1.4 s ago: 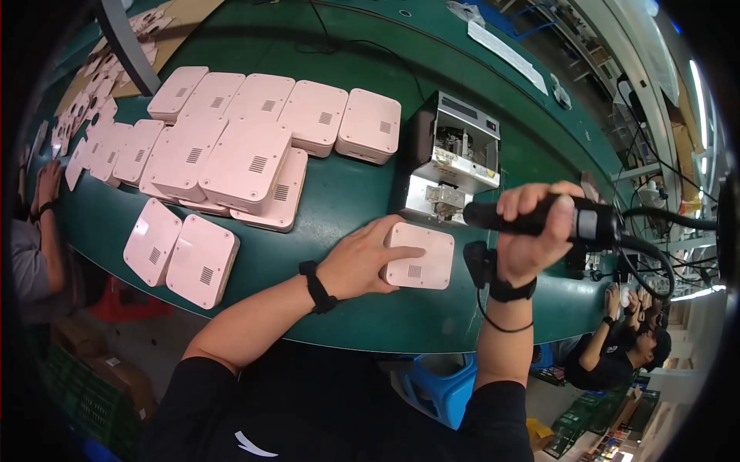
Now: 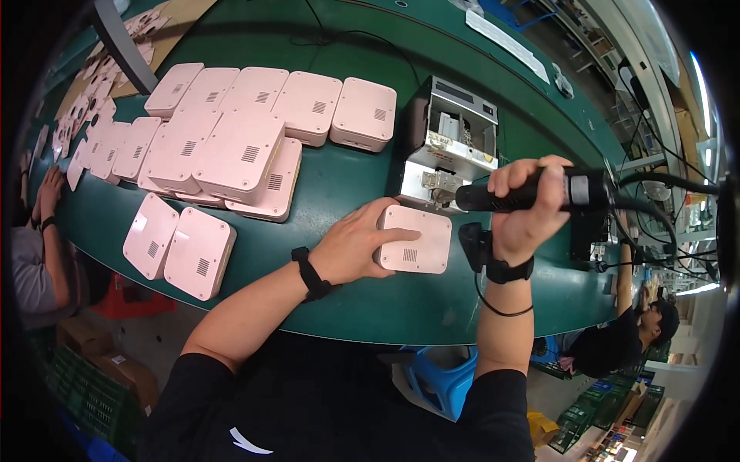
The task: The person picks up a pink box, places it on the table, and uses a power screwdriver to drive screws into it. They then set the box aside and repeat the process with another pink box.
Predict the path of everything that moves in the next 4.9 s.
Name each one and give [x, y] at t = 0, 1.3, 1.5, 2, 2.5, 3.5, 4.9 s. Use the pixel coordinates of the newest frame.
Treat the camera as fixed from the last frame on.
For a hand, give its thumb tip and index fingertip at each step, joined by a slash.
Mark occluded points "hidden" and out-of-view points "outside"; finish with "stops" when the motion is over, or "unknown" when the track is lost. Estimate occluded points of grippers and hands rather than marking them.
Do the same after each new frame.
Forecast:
black power screwdriver: [538, 192] [549, 237] [534, 186] [486, 279] [490, 289] [551, 398] [530, 182]
pink plastic box: [414, 240] [412, 239] [412, 240] [409, 239] [410, 238] [486, 294] [536, 269]
pink plastic box: [199, 253] [199, 253] [199, 253] [199, 253] [199, 253] [199, 253] [374, 268]
left hand: [388, 268]/[416, 235] [386, 267]/[416, 235] [388, 266]/[415, 235] [389, 264]/[416, 233] [393, 265]/[420, 232] [489, 264]/[486, 289] [349, 292]/[375, 250]
right hand: [565, 173]/[548, 159] [584, 229]/[569, 199] [555, 164]/[540, 151] [508, 296]/[500, 241] [510, 303]/[505, 243] [581, 438]/[588, 390] [538, 148]/[530, 147]

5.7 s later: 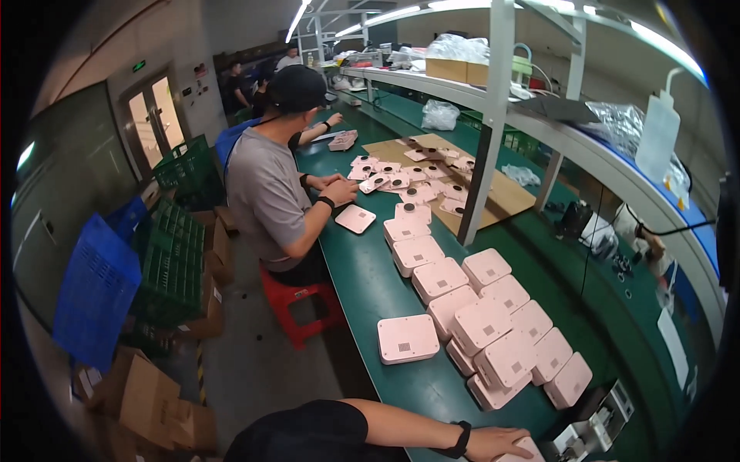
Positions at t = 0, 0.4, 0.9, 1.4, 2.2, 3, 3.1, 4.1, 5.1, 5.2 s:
black power screwdriver: outside outside [627, 456] [612, 454] outside [604, 460] [603, 461] [596, 458] outside outside
pink plastic box: [520, 453] outside [534, 460] [534, 456] outside outside outside outside [532, 457] [534, 456]
right hand: [612, 459]/outside outside [644, 439]/[643, 436] [624, 438]/[623, 435] [639, 446]/[637, 444] [618, 449]/[619, 443] [619, 450]/[618, 444] [606, 451]/[608, 443] [632, 460]/[629, 455] unknown

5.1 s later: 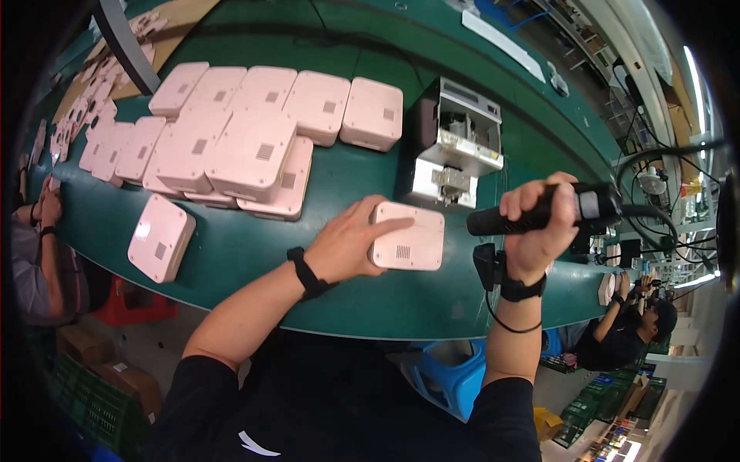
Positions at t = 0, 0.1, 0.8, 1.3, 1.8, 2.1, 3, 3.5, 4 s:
black power screwdriver: [546, 213] [546, 244] [521, 257] [540, 187] [517, 270] [499, 278] [527, 225] [464, 275] [531, 317]
pink plastic box: [407, 237] [407, 235] [412, 234] [408, 236] [404, 235] [403, 235] [403, 234] [399, 232] [427, 242]
right hand: [565, 187]/[551, 179] [573, 225]/[557, 213] [540, 244]/[530, 228] [559, 161]/[544, 153] [541, 268]/[526, 237] [510, 281]/[504, 247] [556, 206]/[536, 189] [453, 288]/[462, 238] [545, 346]/[534, 280]

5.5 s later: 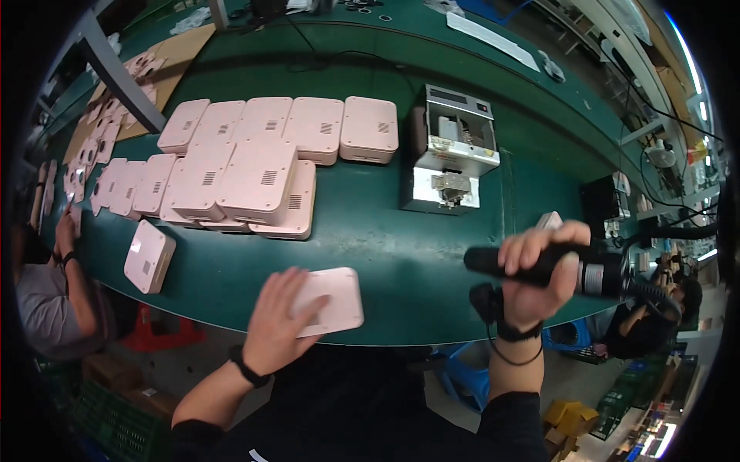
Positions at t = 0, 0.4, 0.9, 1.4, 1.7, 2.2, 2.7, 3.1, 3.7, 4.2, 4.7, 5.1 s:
black power screwdriver: [548, 266] [546, 174] [538, 201] [520, 217] [542, 191] [525, 185] [513, 186] [515, 187] [535, 209] [551, 249] [549, 253] [536, 210]
pink plastic box: [326, 301] [412, 260] [412, 250] [412, 250] [421, 246] stops
left hand: [315, 327]/[320, 288] [394, 294]/[417, 247] [386, 284]/[411, 237] [386, 283]/[410, 237] [395, 278]/[420, 232] [400, 275]/[423, 229] [402, 277]/[425, 228] [426, 276]/[432, 217] [426, 244]/[425, 208] [429, 247]/[420, 236] [432, 261]/[419, 251] [419, 271]/[412, 223]
right hand: [571, 258]/[557, 230] [557, 144]/[546, 139] [546, 174]/[537, 168] [522, 198]/[519, 188] [547, 165]/[541, 156] [535, 159]/[523, 153] [522, 161]/[512, 157] [524, 164]/[515, 157] [566, 192]/[543, 173] [606, 246]/[571, 211] [600, 250]/[564, 215] [554, 190]/[540, 172]

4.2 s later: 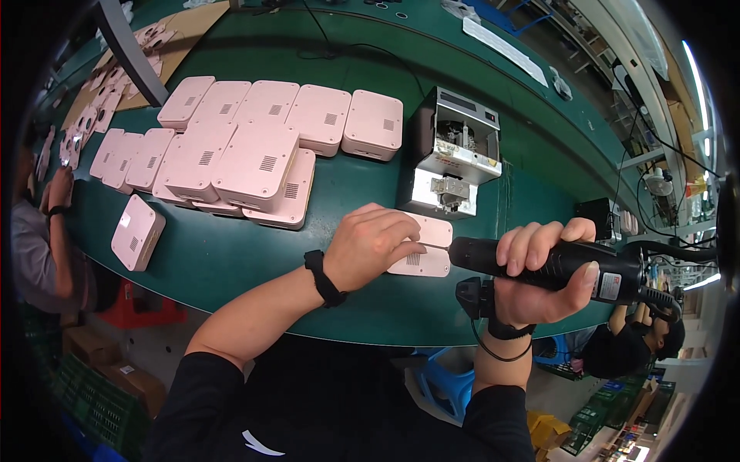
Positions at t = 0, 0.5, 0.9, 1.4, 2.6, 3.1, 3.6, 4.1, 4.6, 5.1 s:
black power screwdriver: [546, 264] [544, 268] [534, 223] [509, 199] [518, 210] [501, 213] [538, 187] [537, 256] [519, 258] [537, 184]
pink plastic box: [416, 245] [416, 245] [416, 244] [415, 245] [437, 251] [436, 249] [409, 240] stops
left hand: [420, 248]/[411, 237] [421, 263]/[410, 252] [407, 272]/[405, 222] [387, 277]/[407, 234] [412, 279]/[441, 242] [412, 278]/[442, 242] [381, 267]/[406, 230] unknown
right hand: [601, 267]/[570, 229] [594, 271]/[562, 232] [554, 206]/[541, 186] [520, 180]/[510, 172] [535, 187]/[521, 175] [515, 193]/[503, 182] [551, 160]/[539, 152] [558, 240]/[545, 226] [534, 245]/[523, 231] [557, 157]/[541, 152]

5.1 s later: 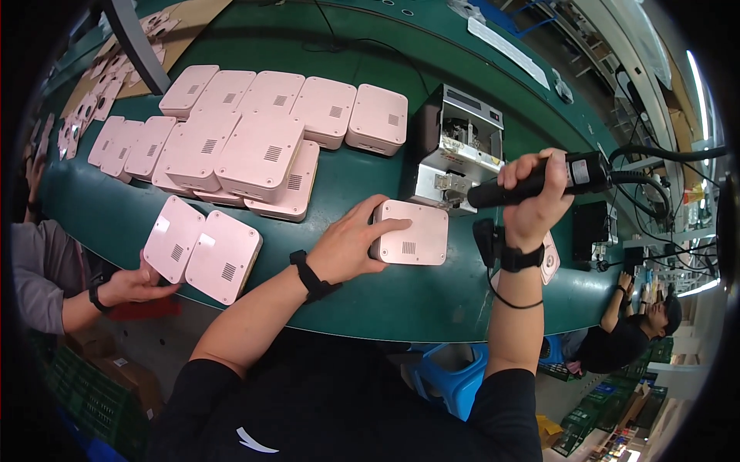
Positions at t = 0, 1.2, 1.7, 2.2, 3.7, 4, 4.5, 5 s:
black power screwdriver: [540, 182] [536, 256] [537, 198] [511, 265] [480, 259] [463, 259] [531, 255] [576, 372]
pink plastic box: [410, 233] [411, 232] [410, 233] [412, 232] [413, 231] [414, 231] [415, 232] [493, 250]
left hand: [381, 262]/[407, 223] [387, 261]/[408, 222] [388, 261]/[407, 222] [388, 261]/[408, 222] [390, 261]/[410, 221] [390, 262]/[411, 222] [395, 264]/[409, 223] [485, 225]/[479, 253]
right hand: [560, 157]/[544, 151] [574, 253]/[553, 221] [564, 178]/[542, 168] [538, 263]/[519, 236] [503, 263]/[483, 220] [478, 261]/[466, 224] [586, 266]/[552, 223] [612, 390]/[606, 360]

